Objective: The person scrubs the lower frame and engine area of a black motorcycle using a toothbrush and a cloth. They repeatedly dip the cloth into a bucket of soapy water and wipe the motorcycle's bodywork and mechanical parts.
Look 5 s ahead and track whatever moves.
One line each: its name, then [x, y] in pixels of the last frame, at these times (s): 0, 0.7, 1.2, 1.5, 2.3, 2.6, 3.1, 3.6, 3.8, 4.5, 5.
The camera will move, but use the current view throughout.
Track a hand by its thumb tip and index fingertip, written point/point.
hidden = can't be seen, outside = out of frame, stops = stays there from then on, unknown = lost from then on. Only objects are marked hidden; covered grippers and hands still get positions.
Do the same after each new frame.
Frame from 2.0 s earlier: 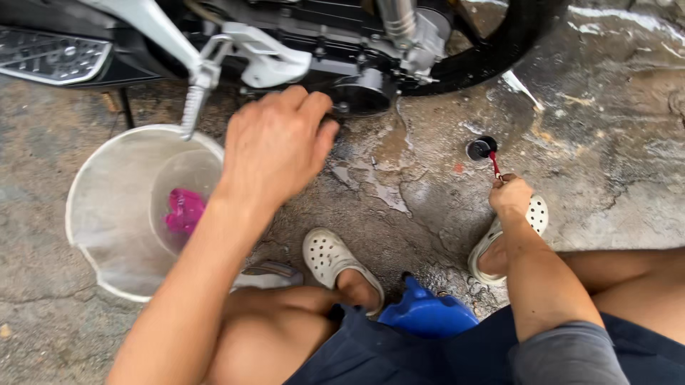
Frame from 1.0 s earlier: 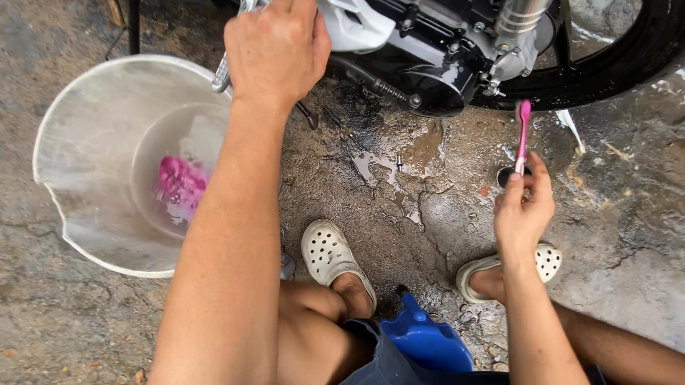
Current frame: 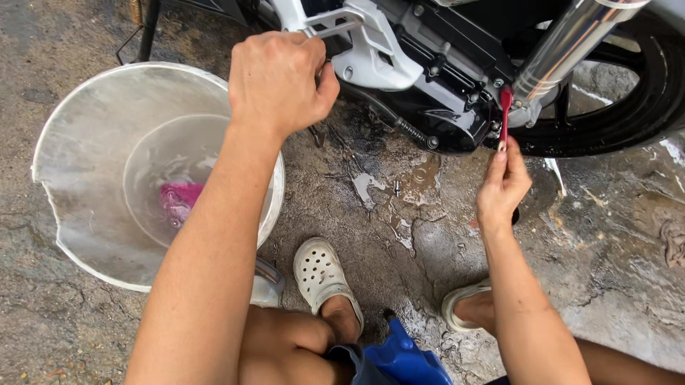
pink toothbrush: [504, 126] [506, 136] [498, 132] [496, 127] [528, 126] [522, 83] [533, 87] [562, 107] [549, 111] [528, 137] [531, 134]
right hand: [500, 153]/[502, 137] [506, 161]/[505, 149] [500, 156]/[487, 149] [495, 149]/[488, 142] [536, 149]/[543, 144] [565, 103]/[562, 114] [586, 108]/[574, 116] [535, 106]/[556, 103] [521, 103]/[536, 110] [529, 149]/[542, 147] [537, 146]/[552, 149]

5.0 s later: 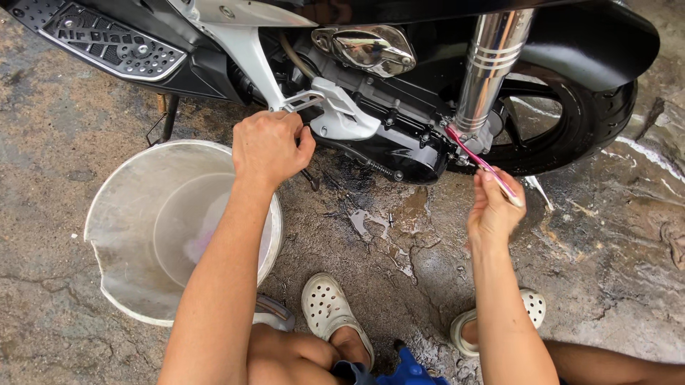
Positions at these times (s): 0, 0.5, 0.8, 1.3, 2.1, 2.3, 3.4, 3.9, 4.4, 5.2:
pink toothbrush: [482, 164] [463, 159] [444, 165] [446, 155] [442, 162] [454, 166] [453, 157] [461, 164] [469, 171] [462, 148]
left hand: [305, 131]/[295, 139] [356, 143]/[343, 147] [434, 177]/[439, 161] [417, 177]/[444, 157] [415, 177]/[444, 157] [413, 174]/[442, 157] [417, 171]/[451, 158] [421, 172]/[462, 165] [418, 171]/[440, 171] [420, 173]/[415, 184]
right hand: [488, 172]/[501, 174] [482, 185]/[483, 182] [439, 197]/[442, 178] [437, 184]/[446, 164] [446, 180]/[443, 160] [452, 193]/[458, 174] [458, 185]/[457, 166] [466, 186]/[465, 168] [477, 186]/[476, 181] [475, 169]/[468, 161]

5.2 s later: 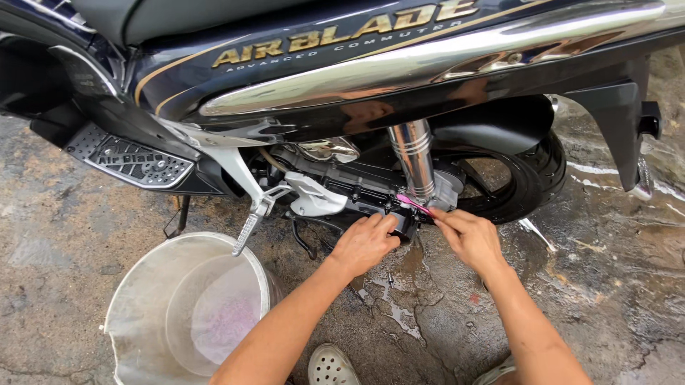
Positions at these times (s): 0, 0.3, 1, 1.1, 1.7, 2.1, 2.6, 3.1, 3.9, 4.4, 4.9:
pink toothbrush: [423, 209] [428, 218] [423, 219] [427, 220] [434, 218] [425, 217] [432, 222] [425, 214] [434, 218] [423, 217] [461, 224]
right hand: [438, 225]/[431, 219] [435, 240]/[430, 228] [430, 237]/[427, 228] [433, 236]/[430, 225] [442, 236]/[440, 231] [431, 234]/[430, 220] [438, 238]/[438, 225] [428, 230]/[429, 224] [442, 234]/[440, 223] [427, 231]/[426, 221] [469, 239]/[462, 244]

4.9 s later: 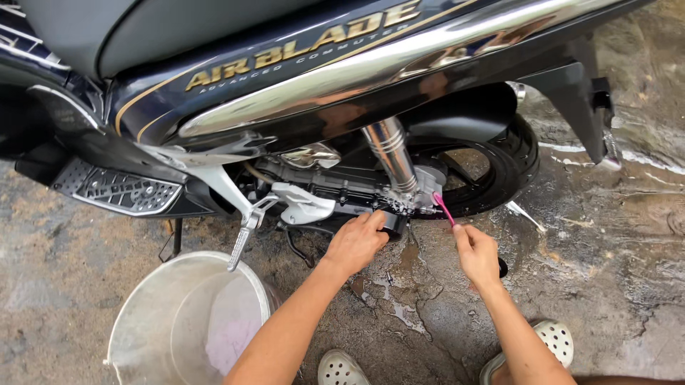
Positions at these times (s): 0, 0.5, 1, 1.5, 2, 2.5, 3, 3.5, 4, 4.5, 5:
pink toothbrush: [447, 215] [440, 192] [431, 187] [443, 188] [432, 198] [433, 227] [417, 226] [426, 202] [418, 200] [440, 259] [437, 268]
magenta cloth: [229, 344] [229, 344] [229, 344] [229, 344] [229, 344] [229, 344] [229, 344] [240, 343] [246, 359] [372, 197] [391, 193]
left hand: [383, 241]/[375, 246] [380, 242]/[371, 248] [380, 240]/[373, 248] [382, 238]/[374, 247] [375, 237]/[369, 248] [374, 242]/[373, 247] [233, 324]/[210, 311] [271, 362]/[271, 330] [266, 314]/[267, 345] [388, 187]/[373, 178] [402, 215]/[410, 207]
right hand: [456, 229]/[451, 235] [452, 196]/[453, 201] [440, 187]/[443, 193] [456, 187]/[458, 195] [437, 204]/[438, 224] [438, 235]/[428, 252] [428, 237]/[427, 228] [438, 205]/[445, 200] [429, 203]/[436, 206] [449, 268]/[452, 265] [449, 275]/[448, 272]

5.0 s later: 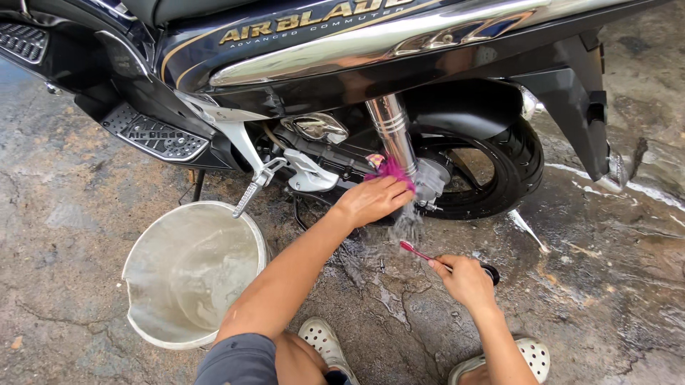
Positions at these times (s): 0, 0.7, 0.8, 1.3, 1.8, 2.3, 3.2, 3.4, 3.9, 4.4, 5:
pink toothbrush: [424, 256] [406, 264] [406, 267] [408, 259] [380, 279] [347, 302] [352, 188] [351, 179] [341, 168] [336, 168] [324, 170]
magenta cloth: [392, 175] [382, 179] [384, 182] [257, 203] [174, 276] stops
white plastic bucket: [198, 275] [198, 275] [198, 275] [198, 275] [201, 270] [192, 263] [175, 263] [182, 267] [178, 265] stops
left hand: [400, 199]/[408, 192] [409, 195]/[417, 190] [404, 195]/[415, 186] [265, 209]/[250, 215] [245, 323]/[239, 299] [228, 319]/[212, 308] [201, 317]/[194, 291] [245, 282]/[218, 276] [264, 277]/[256, 261] [264, 272]/[256, 258] [260, 245]/[250, 241]
right hand: [434, 263]/[434, 262] [416, 268]/[414, 269] [416, 272]/[415, 273] [417, 272]/[416, 267] [389, 294]/[390, 276] [357, 319]/[356, 302] [355, 200]/[354, 187] [355, 195]/[354, 181] [342, 188]/[346, 176] [336, 199]/[339, 181] [327, 201]/[328, 183]

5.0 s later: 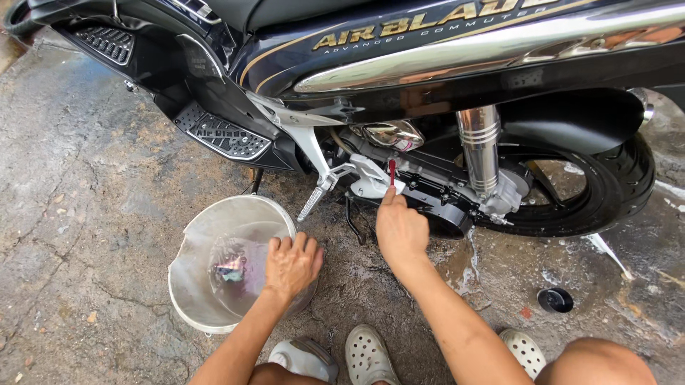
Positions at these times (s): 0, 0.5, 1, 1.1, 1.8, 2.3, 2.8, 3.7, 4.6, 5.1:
pink toothbrush: [392, 180] [410, 176] [406, 172] [405, 174] [410, 177] [405, 174] [406, 172] [404, 171] [387, 160] [380, 163]
left hand: [322, 251]/[311, 247] [339, 201]/[315, 177] stops
right hand: [394, 213]/[394, 194] [411, 206]/[413, 188] [408, 200]/[411, 183] [404, 203]/[406, 184] [413, 204]/[416, 190] [404, 206]/[405, 190] [405, 209]/[405, 191] [407, 204]/[402, 186] [395, 184]/[395, 171] [401, 187]/[391, 173]

